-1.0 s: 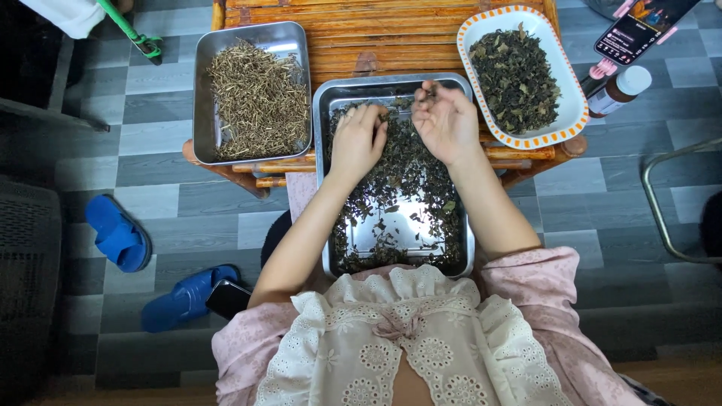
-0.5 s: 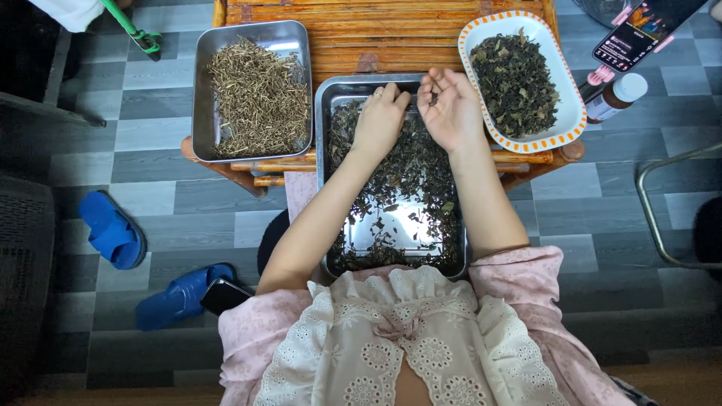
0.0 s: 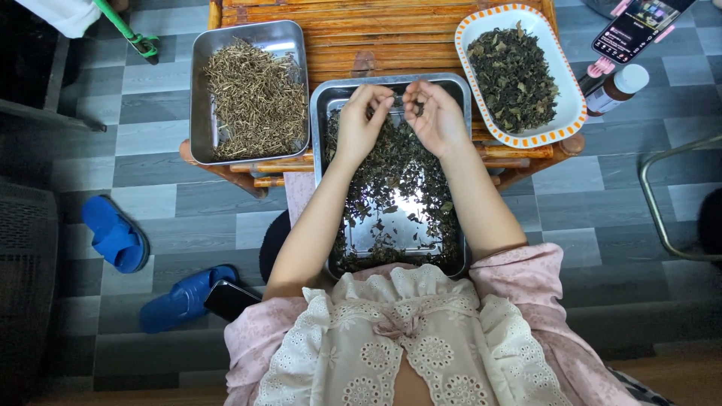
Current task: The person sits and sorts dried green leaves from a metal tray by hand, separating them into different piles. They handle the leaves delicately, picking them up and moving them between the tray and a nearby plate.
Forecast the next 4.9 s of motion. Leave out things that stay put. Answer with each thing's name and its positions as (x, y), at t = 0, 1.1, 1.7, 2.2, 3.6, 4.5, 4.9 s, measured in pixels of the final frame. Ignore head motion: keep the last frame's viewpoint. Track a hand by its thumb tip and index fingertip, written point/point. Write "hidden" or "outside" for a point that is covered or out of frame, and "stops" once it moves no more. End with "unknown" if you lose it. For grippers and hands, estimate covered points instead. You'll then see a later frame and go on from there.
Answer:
small bunch of dried leaf bits: (416, 108) (402, 118) (428, 114) (436, 112) (403, 129) (431, 114) (428, 115)
left hand: (392, 100)/(391, 96) (394, 107)/(401, 102) (373, 104)/(384, 95) (389, 136)/(398, 124) (391, 114)/(392, 106) (390, 143)/(396, 123) (390, 137)/(391, 129)
right hand: (423, 82)/(410, 87) (408, 90)/(393, 97) (428, 80)/(427, 103) (440, 77)/(433, 99) (395, 99)/(386, 118) (433, 83)/(435, 106) (431, 86)/(429, 107)

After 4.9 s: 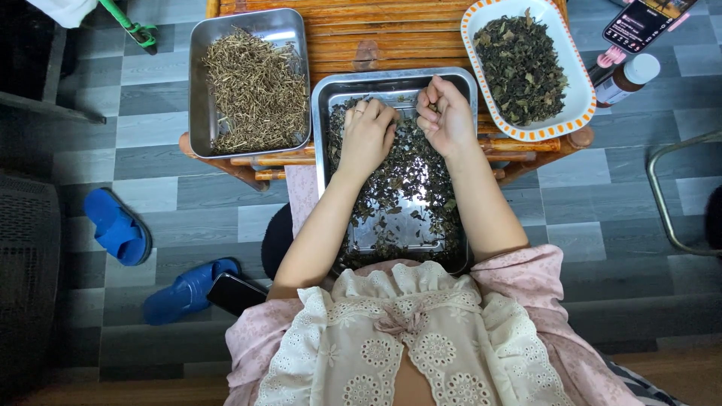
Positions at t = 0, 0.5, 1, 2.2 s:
small bunch of dried leaf bits: (433, 107) (421, 113) (414, 118) (411, 123)
left hand: (394, 130)/(395, 122) (391, 112)/(393, 108) (390, 108)/(392, 105) (385, 105)/(388, 104)
right hand: (437, 76)/(435, 99) (416, 85)/(415, 104) (404, 91)/(401, 107) (396, 107)/(395, 110)

